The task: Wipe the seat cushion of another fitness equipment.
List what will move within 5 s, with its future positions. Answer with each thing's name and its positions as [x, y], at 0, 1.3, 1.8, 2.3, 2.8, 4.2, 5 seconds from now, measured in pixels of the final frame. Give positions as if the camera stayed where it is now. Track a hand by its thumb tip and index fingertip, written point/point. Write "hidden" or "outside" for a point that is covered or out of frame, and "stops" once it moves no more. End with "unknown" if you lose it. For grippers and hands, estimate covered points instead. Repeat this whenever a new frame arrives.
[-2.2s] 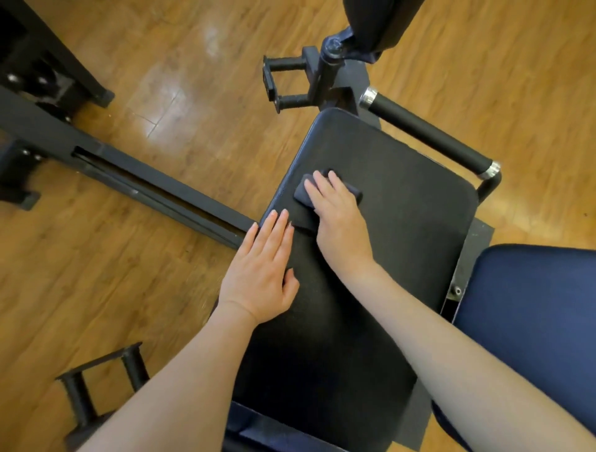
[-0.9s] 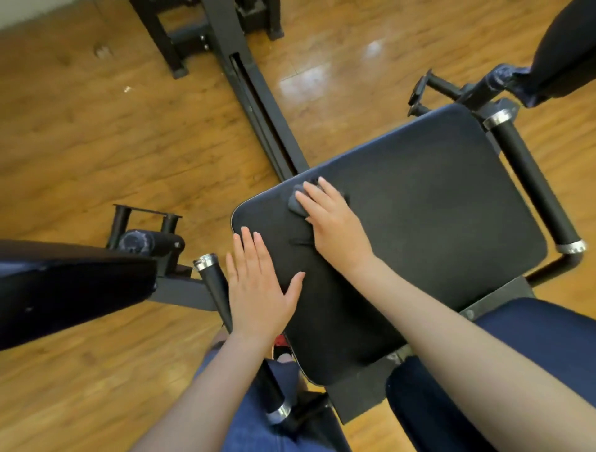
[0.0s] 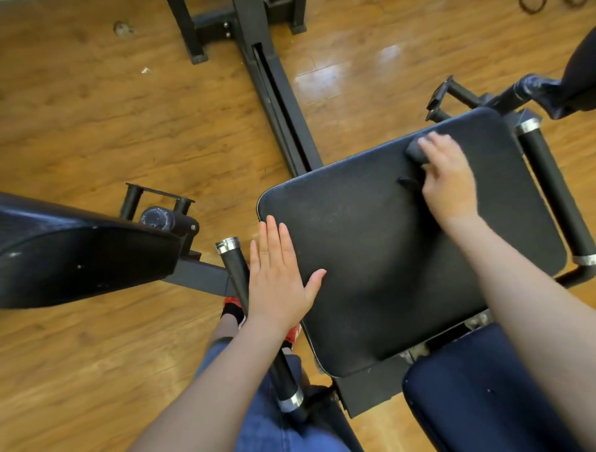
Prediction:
small gray cleaning pad with strap: [426, 151] [415, 206] [455, 242] [531, 236] [527, 181] [364, 151] [314, 207]
left hand: [318, 263]/[275, 224] [355, 206]/[355, 165] [448, 203]/[467, 169] [441, 207]/[452, 175] [439, 208]/[450, 179] [318, 227]/[296, 193] [299, 272]/[277, 211]
right hand: [432, 167]/[426, 143] [408, 223]/[414, 196] [440, 253]/[466, 232] [511, 244]/[542, 234] [518, 180]/[543, 167] [361, 162]/[354, 139] [307, 220]/[304, 199]

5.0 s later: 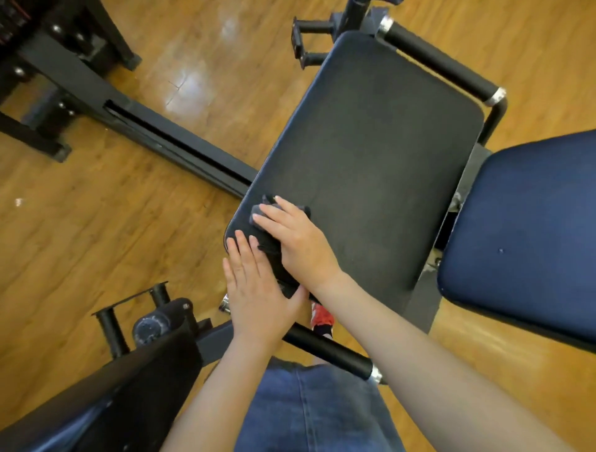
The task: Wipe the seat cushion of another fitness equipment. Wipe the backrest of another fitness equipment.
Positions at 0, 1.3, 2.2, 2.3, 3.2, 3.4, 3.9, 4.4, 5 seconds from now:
small gray cleaning pad with strap: [275, 215] [413, 320] [420, 347] [433, 365] [465, 433] outside outside outside outside
left hand: [302, 275]/[246, 241] [387, 334]/[357, 284] [403, 351]/[375, 303] [409, 369]/[384, 319] outside/[369, 428] outside outside outside outside
right hand: [277, 231]/[261, 215] [417, 342]/[400, 317] [427, 363]/[406, 332] [440, 377]/[419, 342] [459, 451]/[414, 428] outside outside outside outside

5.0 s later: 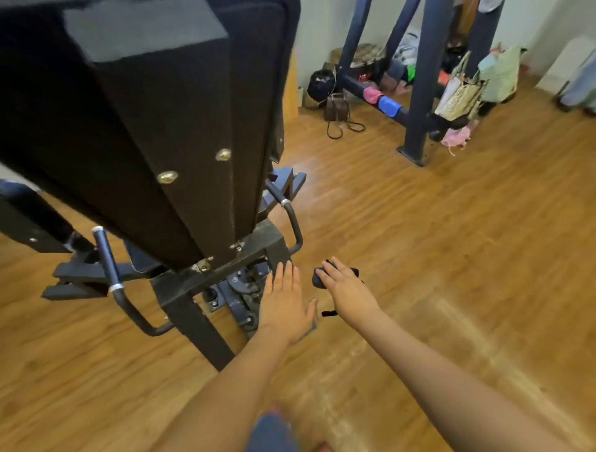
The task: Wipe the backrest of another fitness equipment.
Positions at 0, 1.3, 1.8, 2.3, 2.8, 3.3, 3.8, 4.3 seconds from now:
small gray cleaning pad with strap: [332, 277] [277, 213] [266, 224] [265, 232] [270, 232] [283, 212] [282, 149] [260, 7]
left hand: [315, 291]/[293, 259] [293, 235]/[268, 233] [284, 242]/[257, 240] [284, 244]/[255, 244] [284, 246]/[255, 244] [289, 223]/[263, 220] [293, 153]/[265, 133] [301, 66]/outside
right hand: [335, 281]/[316, 257] [283, 217]/[263, 214] [275, 229]/[261, 227] [270, 236]/[260, 239] [283, 237]/[266, 236] [292, 216]/[272, 212] [293, 155]/[270, 145] [276, 29]/outside

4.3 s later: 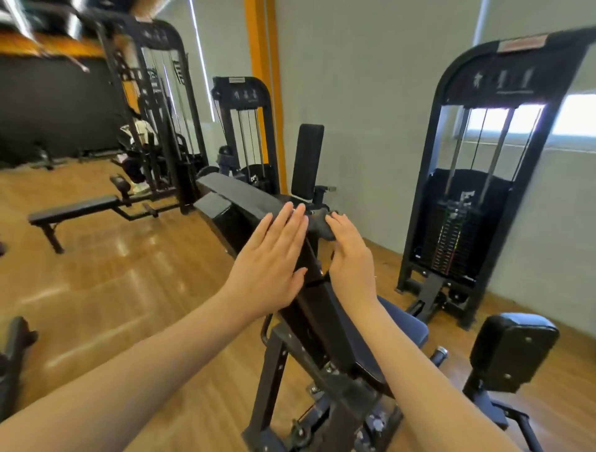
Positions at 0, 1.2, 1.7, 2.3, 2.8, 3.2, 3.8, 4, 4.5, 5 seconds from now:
small gray cleaning pad with strap: [326, 225] [309, 259] [333, 304] [335, 308] [336, 303] [312, 246] [279, 208] [265, 198] [242, 189] [220, 183]
left hand: [304, 267]/[298, 215] [271, 259]/[275, 201] [318, 296]/[325, 243] [321, 295]/[330, 248] [323, 288]/[326, 241] [293, 253]/[283, 200] [244, 229]/[241, 183] [241, 228]/[242, 184] [204, 212]/[219, 170] [213, 211]/[203, 171]
right hand: [336, 241]/[331, 211] [301, 274]/[317, 250] [330, 320]/[339, 298] [331, 322]/[338, 299] [334, 314]/[334, 293] [313, 259]/[315, 230] [282, 225]/[272, 192] [270, 205]/[256, 182] [237, 186]/[240, 179] [215, 179]/[216, 174]

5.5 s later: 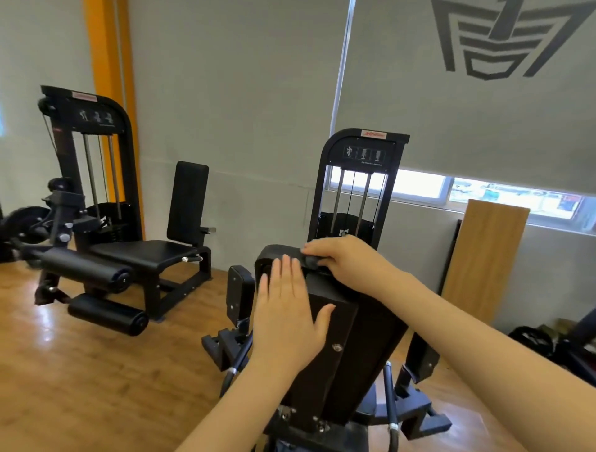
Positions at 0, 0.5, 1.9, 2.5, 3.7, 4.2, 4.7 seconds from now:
small gray cleaning pad with strap: [317, 259] [329, 259] [369, 292] [432, 289] [403, 284] [404, 286] [391, 294]
left hand: [329, 300]/[288, 269] [307, 292]/[257, 250] [351, 299]/[308, 245] [381, 312]/[337, 262] [419, 296]/[388, 252] [408, 301]/[384, 252] [402, 310]/[414, 257]
right hand: [319, 254]/[297, 241] [333, 255]/[311, 242] [373, 288]/[342, 269] [440, 291]/[418, 279] [407, 299]/[402, 272] [403, 298]/[405, 271] [394, 303]/[387, 280]

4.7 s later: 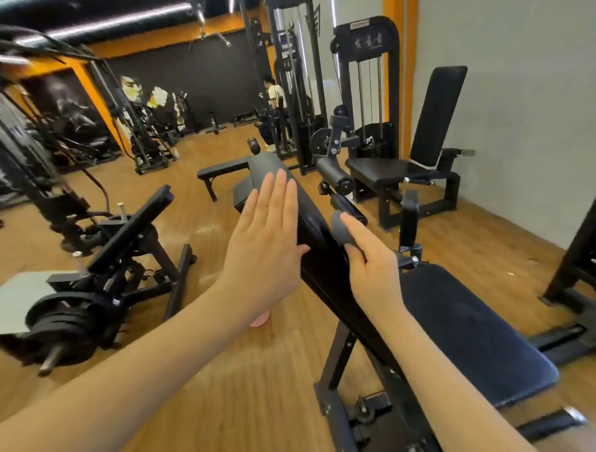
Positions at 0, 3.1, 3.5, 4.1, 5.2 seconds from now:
small gray cleaning pad with strap: [343, 229] [379, 310] [417, 345] [408, 333] [389, 318]
left hand: [307, 242]/[288, 172] [384, 327]/[360, 280] unknown
right hand: [346, 243]/[341, 211] [382, 329]/[376, 300] [425, 354]/[414, 334] [417, 342]/[399, 330] [402, 337]/[386, 309]

